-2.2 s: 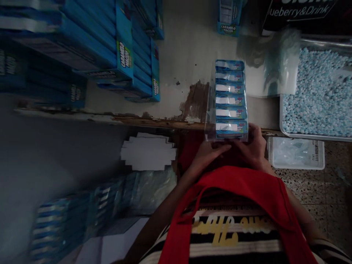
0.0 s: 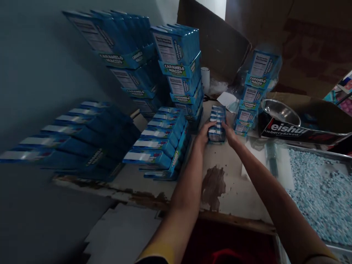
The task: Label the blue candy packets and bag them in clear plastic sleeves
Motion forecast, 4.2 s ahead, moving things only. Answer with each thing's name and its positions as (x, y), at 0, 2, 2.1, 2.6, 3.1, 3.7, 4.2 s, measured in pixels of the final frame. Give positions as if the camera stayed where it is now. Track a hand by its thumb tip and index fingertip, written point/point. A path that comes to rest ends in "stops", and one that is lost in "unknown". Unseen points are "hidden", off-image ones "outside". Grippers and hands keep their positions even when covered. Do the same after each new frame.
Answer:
tray of blue candy packets in clear sleeve: (217, 125) (226, 120) stops
tray of blue candy packets: (156, 138) (198, 187) (210, 197) (212, 204) (216, 216) (222, 237) (222, 237)
clear plastic sleeve: hidden hidden hidden (262, 160) (263, 156) (225, 162) (230, 158)
left hand: (219, 119)/(220, 119) (204, 213)/(163, 185) (213, 220)/(177, 197) (195, 233)/(185, 212) unknown

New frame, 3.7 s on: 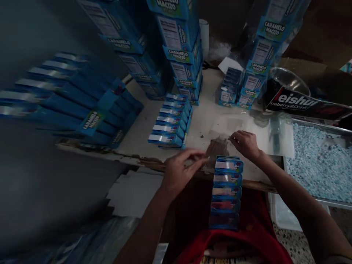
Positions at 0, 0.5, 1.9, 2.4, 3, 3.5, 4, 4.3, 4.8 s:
tray of blue candy packets: (226, 193) (226, 193) (226, 193) (226, 183) (230, 180) (229, 170) (227, 176) stops
clear plastic sleeve: (227, 134) (232, 130) (219, 132) (221, 129) (232, 126) (227, 124) (224, 125) (225, 127) (227, 130)
left hand: (206, 159)/(206, 155) (216, 141)/(220, 139) (208, 157)/(211, 159) (211, 164)/(215, 158) (219, 141)/(223, 145) (217, 149)/(219, 148) (214, 158)/(215, 161) (214, 158)/(210, 159) (216, 155)/(213, 156)
right hand: (230, 138)/(232, 140) (230, 145)/(231, 149) (241, 160)/(238, 162) (246, 162)/(241, 166) (249, 146)/(246, 152) (245, 154)/(240, 153) (243, 164)/(240, 160) (243, 157)/(243, 158) (242, 162)/(239, 164)

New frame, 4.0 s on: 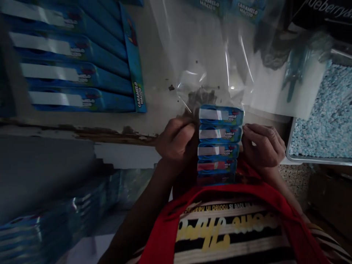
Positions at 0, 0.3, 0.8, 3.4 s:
tray of blue candy packets: (219, 144) (219, 144) (217, 143) (223, 128)
clear plastic sleeve: (209, 62) (213, 69) (216, 75) (224, 129)
left hand: (197, 129)/(200, 132) (199, 125)/(193, 126) (201, 120)/(197, 120) (216, 172)/(204, 150)
right hand: (242, 133)/(237, 129) (242, 122)/(241, 122) (239, 128)/(235, 130) (231, 166)/(235, 147)

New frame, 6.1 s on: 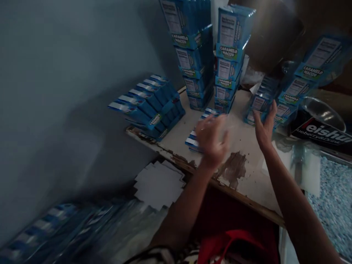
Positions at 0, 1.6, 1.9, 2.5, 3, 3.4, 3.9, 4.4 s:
tray of blue candy packets: (198, 134) (237, 205) (238, 211) (239, 210) (239, 210) (239, 210) (239, 210) (243, 208)
clear plastic sleeve: hidden hidden (283, 157) (269, 155) (252, 154) (252, 156) (256, 150) (259, 150)
left hand: (232, 128)/(222, 117) (237, 243)/(230, 200) (227, 244)/(230, 207) (257, 160)/(254, 160) (238, 165)/(235, 170) (239, 166)/(237, 169) (245, 169)/(242, 170) (241, 170)/(240, 177)
right hand: (256, 115)/(270, 99) (292, 174)/(287, 174) (284, 175)/(281, 176) (261, 169)/(264, 171) (260, 176)/(256, 175) (261, 179)/(259, 182) (266, 179)/(263, 179) (273, 187)/(268, 187)

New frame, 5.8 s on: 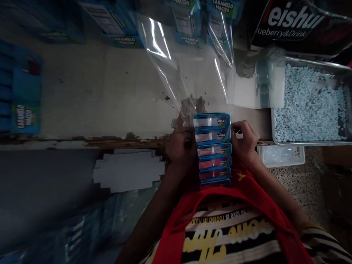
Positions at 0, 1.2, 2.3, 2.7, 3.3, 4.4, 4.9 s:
tray of blue candy packets: (213, 148) (218, 146) (212, 147) (210, 133) (213, 114) (210, 118) hidden
clear plastic sleeve: (195, 73) (212, 100) (211, 135) (210, 135) (213, 115) (210, 118) hidden
left hand: (197, 135)/(194, 139) (200, 148)/(197, 148) (203, 181)/(202, 177) unknown
right hand: (233, 127)/(229, 129) (237, 145)/(234, 144) (237, 173)/(241, 176) (229, 172)/(230, 150) (224, 149)/(226, 133) (215, 152)/(226, 123) unknown

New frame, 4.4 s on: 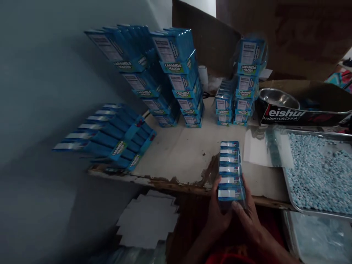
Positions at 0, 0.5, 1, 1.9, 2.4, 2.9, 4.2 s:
tray of blue candy packets: (230, 172) (217, 71) (224, 76) (221, 82) (221, 82) (221, 82) hidden
tray of blue candy packets: (96, 133) (96, 133) (96, 133) hidden hidden (224, 183) (230, 207)
clear plastic sleeve: (230, 172) (217, 67) (224, 74) (221, 81) (221, 81) (221, 81) hidden
left hand: (234, 202)/(219, 177) (224, 98)/(207, 73) (225, 81)/(223, 74) unknown
right hand: (232, 206)/(241, 177) (216, 92)/(229, 70) (221, 81)/(234, 70) (269, 157)/(270, 148) (270, 166)/(269, 168) (272, 164)/(268, 160) (267, 161)/(266, 158)

